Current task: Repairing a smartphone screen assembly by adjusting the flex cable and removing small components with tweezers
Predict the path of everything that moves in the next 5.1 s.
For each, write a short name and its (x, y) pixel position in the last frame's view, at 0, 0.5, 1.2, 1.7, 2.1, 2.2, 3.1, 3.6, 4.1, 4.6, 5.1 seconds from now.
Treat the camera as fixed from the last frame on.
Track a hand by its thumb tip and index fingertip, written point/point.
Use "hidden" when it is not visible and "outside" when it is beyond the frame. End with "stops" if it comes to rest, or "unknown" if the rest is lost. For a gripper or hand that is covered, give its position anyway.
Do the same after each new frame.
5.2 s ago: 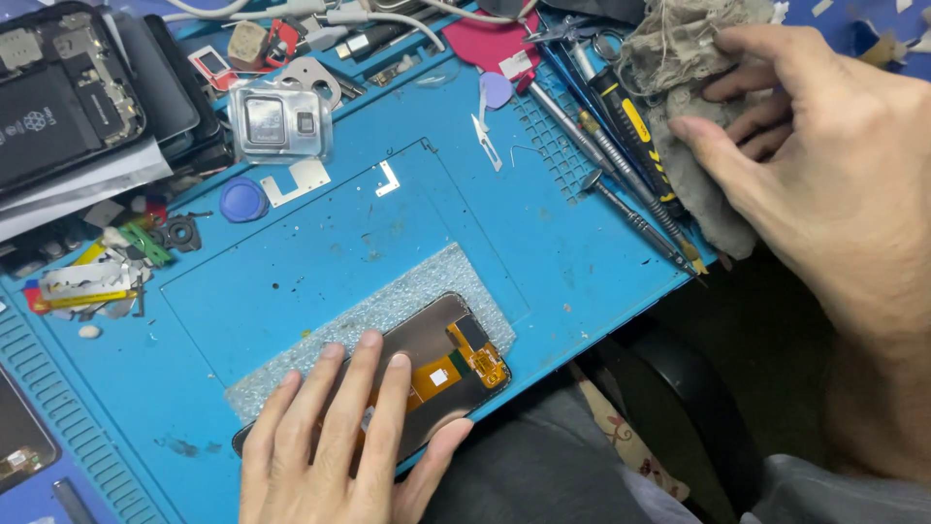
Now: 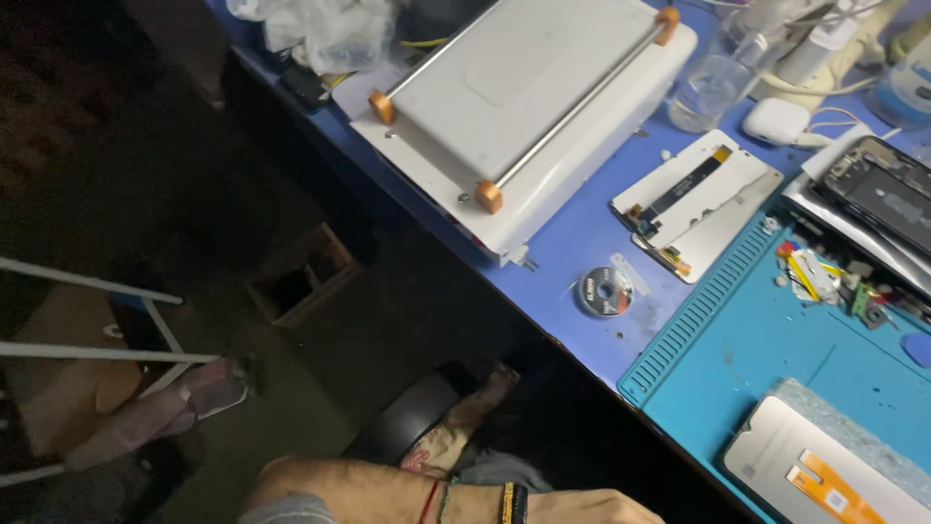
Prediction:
small silver metal rod tool: hidden hidden outside outside outside outside outside outside outside outside (854, 420)

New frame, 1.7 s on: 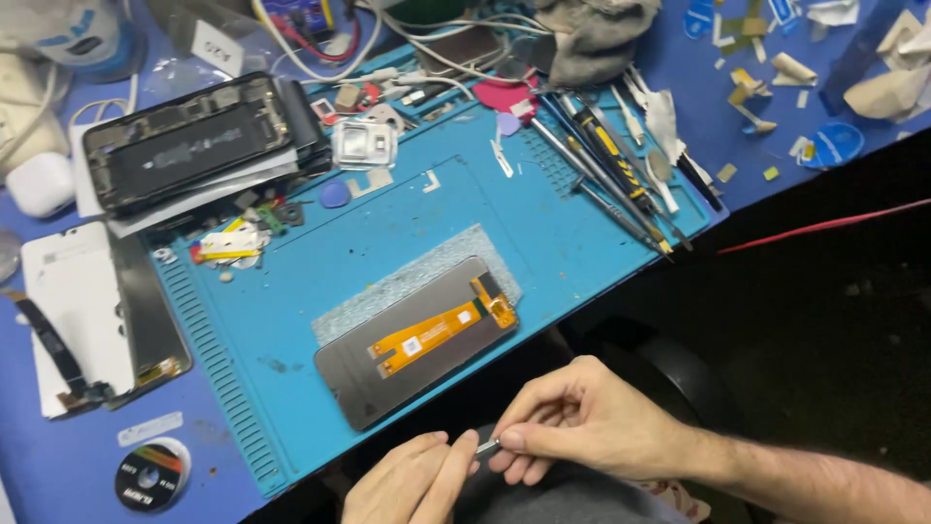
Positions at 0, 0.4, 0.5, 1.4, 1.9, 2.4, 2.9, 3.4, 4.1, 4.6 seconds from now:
small silver metal rod tool: (487, 447) (522, 445) (525, 442) (487, 455) (460, 518) (444, 519) (384, 455) (260, 405) outside outside
left hand: (470, 450)/(474, 435) (511, 447)/(510, 431) (515, 445)/(514, 428) (477, 468)/(482, 463) (447, 507)/(465, 516) (431, 498)/outside (354, 465)/(378, 490) (275, 417)/(303, 409) (294, 491)/(273, 484) outside/(214, 501)
right hand: (501, 447)/(499, 449) (533, 439)/(528, 447) (534, 436)/(526, 442) (510, 455)/(498, 443) outside/(460, 511) (480, 523)/(457, 504) (425, 453)/(410, 434) (424, 334)/(423, 323) (343, 436)/(352, 412) (235, 502)/(224, 491)

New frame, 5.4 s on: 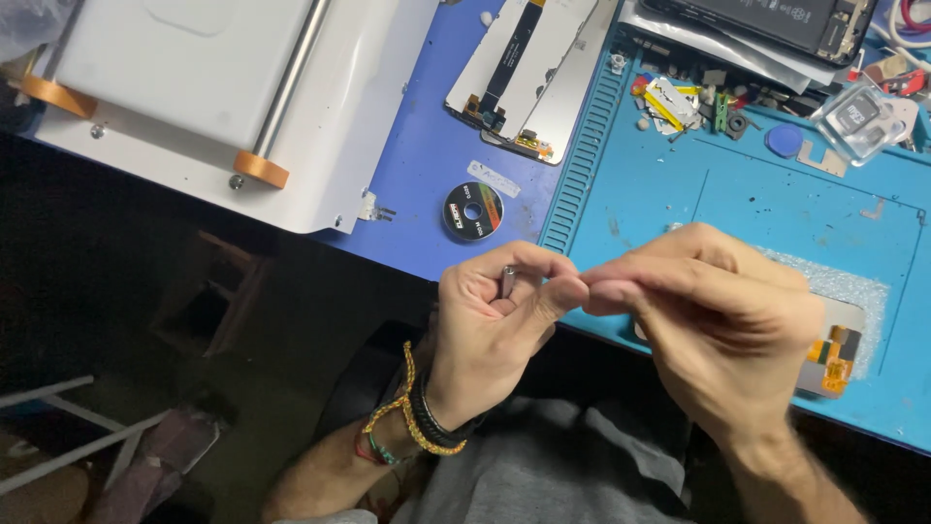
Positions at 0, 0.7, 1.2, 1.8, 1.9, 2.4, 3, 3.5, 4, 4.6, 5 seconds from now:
small silver metal rod tool: (531, 278) (530, 260) (517, 257) (529, 269) (539, 273) (557, 271) (549, 252) (543, 254) (532, 263) (524, 269) (546, 267)
left hand: (581, 282)/(577, 289) (584, 256)/(578, 255) (566, 248)/(564, 245) (576, 263)/(575, 263) (584, 267)/(584, 268) (599, 271)/(591, 276) (592, 249)/(605, 243) (590, 256)/(592, 263) (577, 263)/(579, 254) (584, 278)/(571, 266) (595, 283)/(570, 272)
right hand: (596, 285)/(597, 275) (632, 222)/(626, 250) (642, 210)/(633, 236) (623, 281)/(674, 197) (609, 289)/(645, 211) (633, 257)/(627, 270) (625, 235)/(634, 244) (629, 235)/(628, 248) (632, 244)/(623, 259) (619, 258)/(605, 264) (611, 239)/(601, 246)

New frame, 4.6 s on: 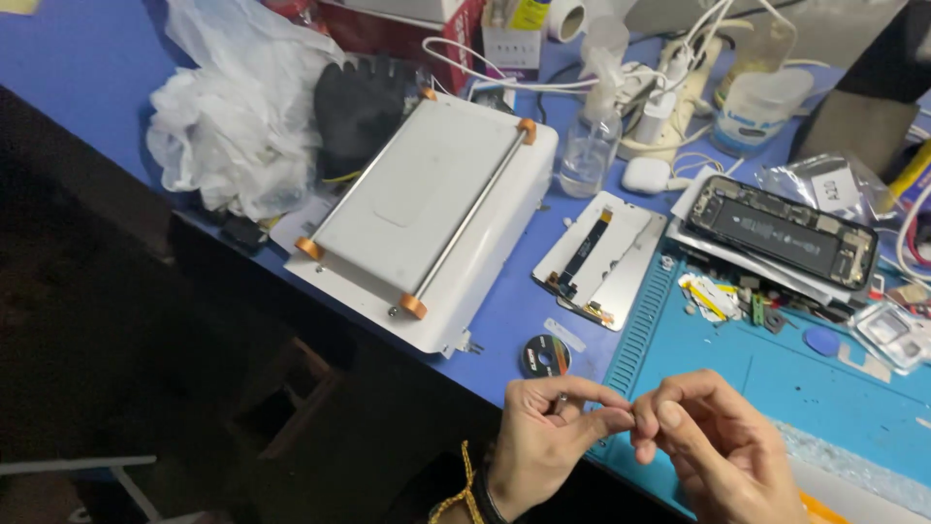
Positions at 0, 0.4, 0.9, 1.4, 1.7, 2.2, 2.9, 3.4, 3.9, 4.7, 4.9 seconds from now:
small silver metal rod tool: (588, 406) (606, 407) (582, 384) (484, 368) (510, 373) (584, 416) (620, 431) (706, 446) (745, 463) (755, 466) (757, 467)
left hand: (638, 422)/(627, 410) (647, 427)/(626, 414) (623, 398)/(617, 394) (529, 370)/(528, 368) (548, 378)/(550, 379) (648, 451)/(649, 439) (618, 429)/(683, 436) (699, 445)/(693, 426) (731, 460)/(730, 446) (762, 484)/(780, 489) (713, 451)/(747, 460)
right hand: (668, 411)/(656, 414) (663, 396)/(655, 400) (669, 396)/(661, 407) outside/(482, 523) outside (661, 452)/(660, 435) (736, 434)/(747, 436) (729, 460)/(744, 445) (758, 471)/(760, 460) (786, 461)/outside (816, 503)/(791, 461)

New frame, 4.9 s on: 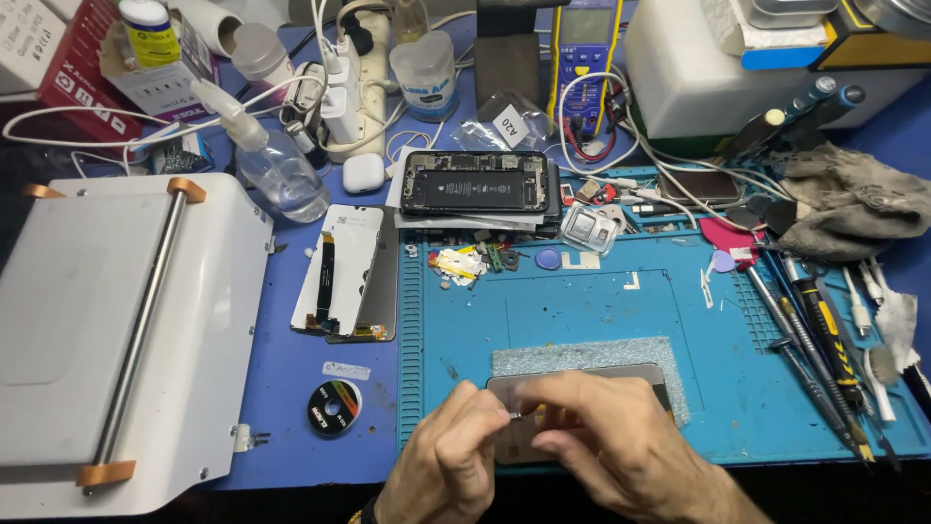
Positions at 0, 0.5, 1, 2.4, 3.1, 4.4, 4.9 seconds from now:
small silver metal rod tool: (514, 415) (521, 428) (529, 441) hidden hidden hidden hidden
black tweezers: (918, 390) (918, 390) (918, 390) (918, 390) (918, 390) (918, 390) outside
left hand: (483, 418)/(498, 418) (486, 428)/(500, 434) (514, 435)/(512, 465) (474, 433)/(473, 437) (592, 441)/(564, 378) (615, 462)/(585, 379) (600, 467)/(582, 370)
right hand: (542, 434)/(526, 400) (539, 449)/(528, 418) (540, 437)/(546, 455) unknown

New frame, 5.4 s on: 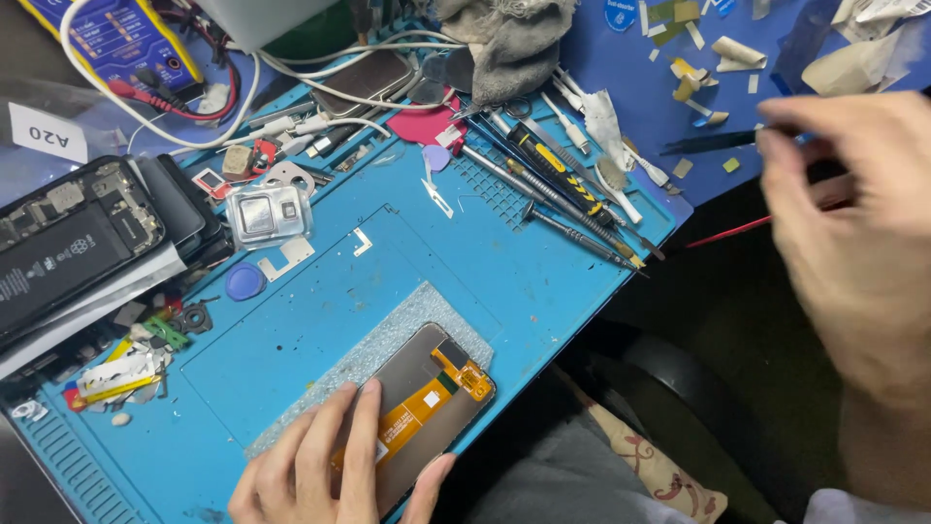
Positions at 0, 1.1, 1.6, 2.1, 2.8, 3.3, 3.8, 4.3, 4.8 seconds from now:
phone screen assembly with orange flex cable: (400, 422) (415, 418) (411, 408) (412, 423) (380, 430) (393, 418) (409, 419) (406, 419) (397, 435)
black tweezers: (730, 140) (591, 248) (514, 218) (513, 233) (503, 247) (522, 251) (536, 257) (549, 274) (558, 314)
left hand: (448, 452)/(373, 385) (414, 448)/(371, 388) (430, 429)/(374, 387) (384, 438)/(369, 396) (376, 504)/(360, 386) (408, 472)/(357, 393) (438, 441)/(380, 390) (434, 428)/(381, 382) (488, 392)/(455, 350)
right hand: (767, 133)/(761, 113) (565, 261)/(552, 254) (490, 236)/(479, 242) (492, 246)/(483, 257) (479, 265)/(470, 274) (497, 270)/(496, 268) (519, 259)/(516, 248) (522, 279)/(521, 278) (551, 313)/(538, 313)

